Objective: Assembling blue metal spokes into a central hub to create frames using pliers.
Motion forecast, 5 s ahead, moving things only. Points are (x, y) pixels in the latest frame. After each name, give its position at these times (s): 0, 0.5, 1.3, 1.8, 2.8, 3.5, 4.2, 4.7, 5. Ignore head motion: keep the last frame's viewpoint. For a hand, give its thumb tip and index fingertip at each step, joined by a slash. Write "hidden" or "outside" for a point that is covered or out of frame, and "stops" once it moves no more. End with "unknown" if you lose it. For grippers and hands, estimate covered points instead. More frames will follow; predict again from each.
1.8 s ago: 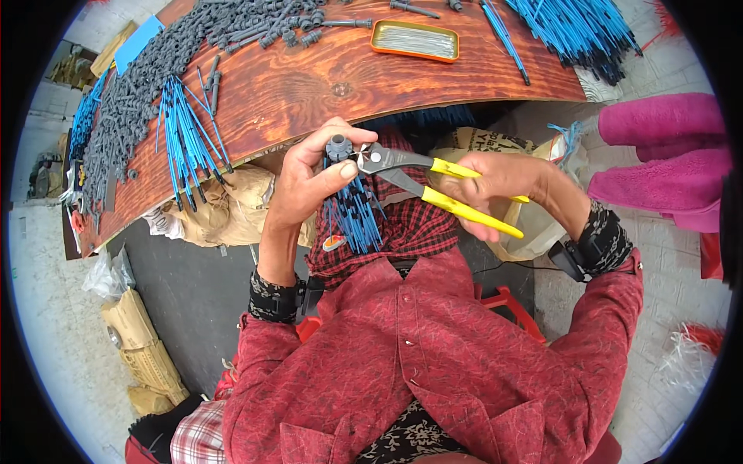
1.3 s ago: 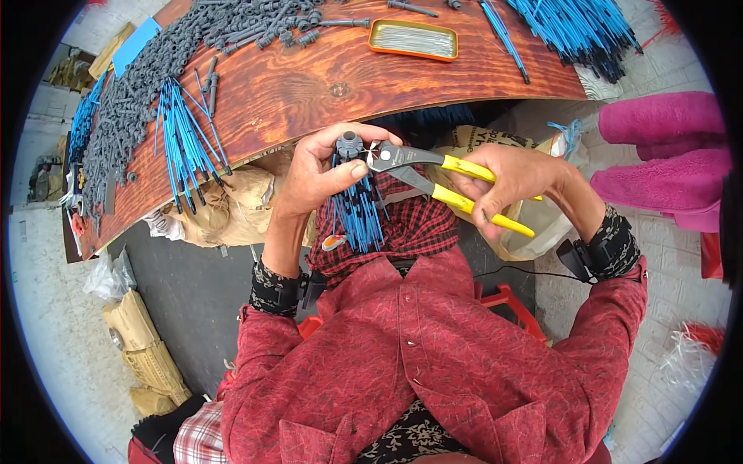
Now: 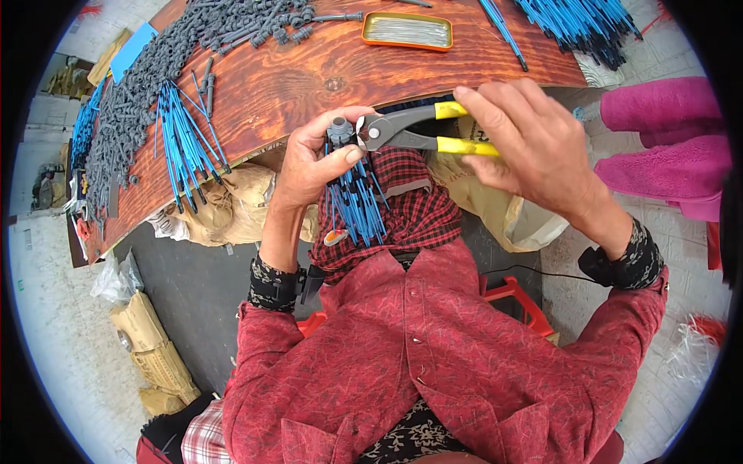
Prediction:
yellow-handled pliers: (439, 128) (440, 160) (444, 171) (439, 156) (434, 156) (428, 142) (421, 153) stops
left hand: (363, 153)/(367, 112) (364, 157)/(376, 118) (360, 164)/(373, 118) (357, 160)/(366, 116) (358, 160)/(368, 120) (359, 146)/(363, 112) (349, 146)/(358, 112) (351, 150)/(359, 116) (349, 153)/(355, 116)
right hand: (474, 150)/(468, 97) (472, 204)/(480, 194) (479, 167)/(472, 214) (481, 210)/(476, 151) (465, 183)/(458, 188) (477, 166)/(444, 166) (435, 171)/(440, 173) (445, 171)/(429, 163) (449, 170)/(426, 168)

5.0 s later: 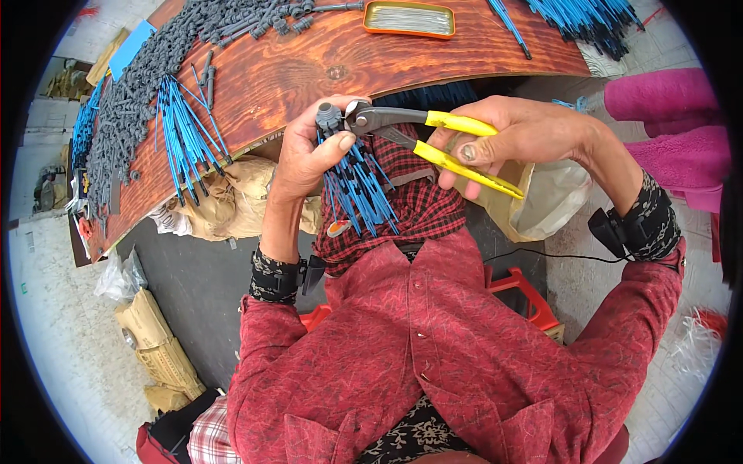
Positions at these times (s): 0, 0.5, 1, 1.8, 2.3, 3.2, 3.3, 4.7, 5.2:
yellow-handled pliers: (426, 135) (428, 134) (425, 127) (366, 112) (418, 139) (436, 130) (434, 132) (388, 157) (418, 169)
left hand: (354, 139)/(359, 103) (355, 140)/(358, 103) (347, 140)/(350, 102) (318, 159)/(320, 114) (341, 150)/(341, 92) (369, 148)/(368, 115) (367, 148)/(367, 115) (335, 142)/(340, 110) (352, 162)/(360, 114)
right hand: (455, 155)/(432, 155) (452, 154)/(444, 157) (437, 150)/(440, 155) (382, 149)/(369, 123) (450, 157)/(425, 136) (479, 144)/(448, 121) (475, 148)/(446, 122) (405, 177)/(388, 143) (433, 195)/(426, 186)

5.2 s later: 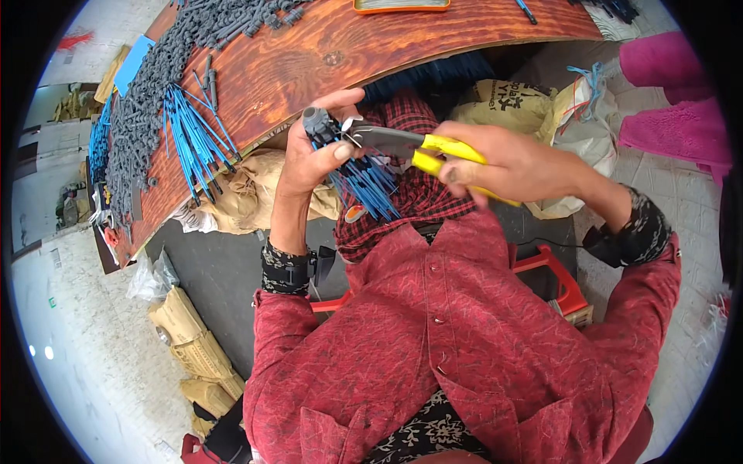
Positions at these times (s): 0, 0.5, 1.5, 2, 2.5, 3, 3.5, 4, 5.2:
yellow-handled pliers: (423, 151) (427, 140) (428, 173) (424, 146) (428, 171) (434, 159) (433, 155) (427, 138) (431, 132)
blue spoke frame with gray hub: (355, 173) (357, 169) (357, 182) (360, 175) (355, 191) (360, 181) (360, 180) (363, 169) (362, 172)
left hand: (353, 149)/(359, 99) (350, 144)/(364, 113) (347, 177)/(372, 124) (346, 163)/(362, 125) (339, 187)/(371, 134) (342, 176)/(375, 116) (358, 167)/(377, 120) (372, 143)/(378, 100) (371, 152)/(382, 98)
right hand: (439, 178)/(433, 168) (461, 181)/(462, 125) (466, 155)/(461, 220) (476, 188)/(466, 128) (465, 146)/(455, 205) (465, 156)/(463, 201) (468, 181)/(473, 189) (463, 168)/(476, 155) (465, 159)/(476, 168)

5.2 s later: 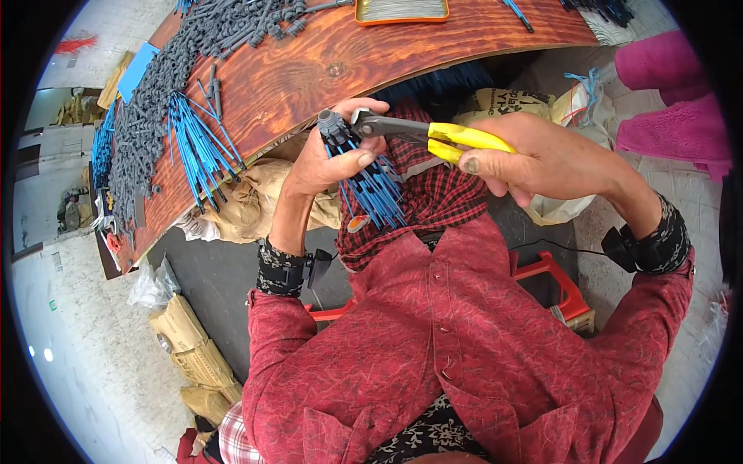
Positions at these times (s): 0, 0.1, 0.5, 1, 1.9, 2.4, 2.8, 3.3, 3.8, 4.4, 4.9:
yellow-handled pliers: (431, 138) (428, 137) (428, 138) (425, 138) (420, 145) (424, 149) (424, 144) (421, 148) (423, 147) (414, 157) (422, 152)
left hand: (373, 159)/(383, 107) (374, 160)/(384, 108) (370, 156)/(380, 111) (376, 150)/(379, 115) (362, 159)/(369, 116) (363, 156)/(369, 116) (367, 151)/(369, 113) (370, 157)/(365, 114) (367, 159)/(367, 117) (361, 159)/(360, 119) (362, 164)/(364, 126)
right hand: (464, 163)/(474, 173) (461, 162)/(474, 169) (464, 163)/(475, 168) (457, 163)/(471, 168) (451, 172)/(467, 176) (473, 177)/(447, 175) (490, 168)/(456, 169) (481, 171)/(441, 163) (485, 173)/(446, 169) (452, 184)/(446, 184) (463, 179)/(457, 177)

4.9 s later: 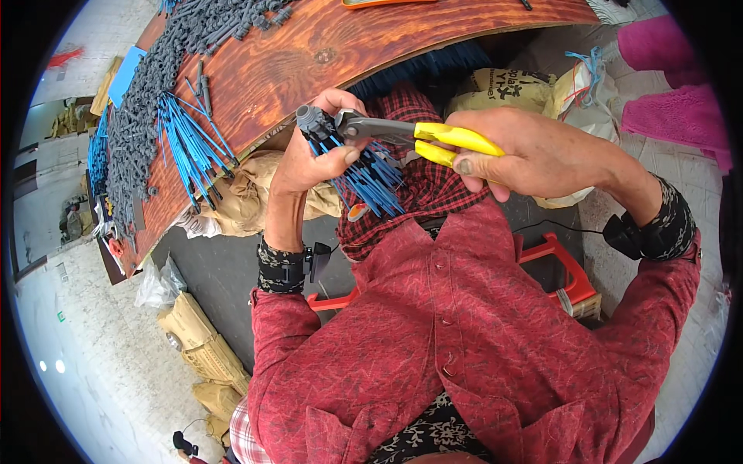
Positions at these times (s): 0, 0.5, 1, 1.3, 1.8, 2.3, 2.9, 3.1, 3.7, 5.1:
yellow-handled pliers: (418, 139) (416, 142) (389, 131) (399, 36) (377, 33) stops
blue spoke frame with gray hub: (359, 169) (363, 171) (348, 159) (305, 156) (344, 186) (412, 177) (355, 187) (336, 179) (331, 186) (349, 212)
left hand: (356, 154)/(356, 114) (362, 150)/(358, 114) (351, 128)/(335, 87) (270, 130)/(255, 100) (215, 181)/(209, 173) (309, 152)/(327, 147) (339, 197)/(346, 195) (334, 236)/(322, 156) (344, 202)/(317, 181) (333, 210)/(332, 208)
right hand: (463, 167)/(457, 164) (466, 176)/(467, 175) (426, 161)/(428, 155) (425, 57)/(417, 35) (450, 90)/(444, 80) (398, 181)/(379, 129) (361, 197)/(356, 173) (356, 199)/(355, 175) (347, 202)/(340, 170) (356, 221)/(348, 195)

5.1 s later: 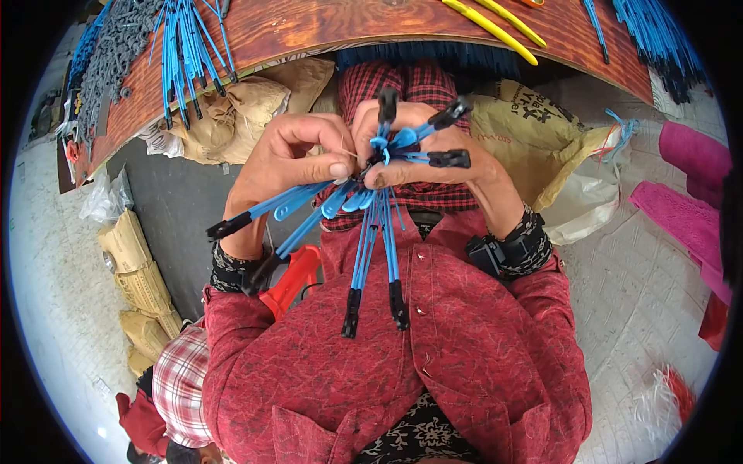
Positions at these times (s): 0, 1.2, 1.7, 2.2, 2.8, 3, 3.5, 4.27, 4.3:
blue spoke frame with gray hub: (363, 180) (362, 171) (362, 171) (358, 162) (353, 151) (360, 150) (370, 167) (359, 160) (358, 160)
left hand: (349, 173)/(345, 169) (347, 181)/(344, 168) (341, 181)/(340, 165) (337, 177)/(334, 160) (342, 157)/(343, 144) (341, 151)/(345, 137) (350, 179)/(356, 163) (341, 163)/(342, 148) (341, 166)/(342, 150)
right hand: (368, 193)/(365, 158) (360, 189)/(359, 154) (361, 184)/(363, 149) (363, 176)/(361, 146) (359, 151)/(361, 135) (364, 145)/(363, 131) (387, 169)/(370, 154) (356, 162)/(360, 137) (356, 162)/(359, 136)

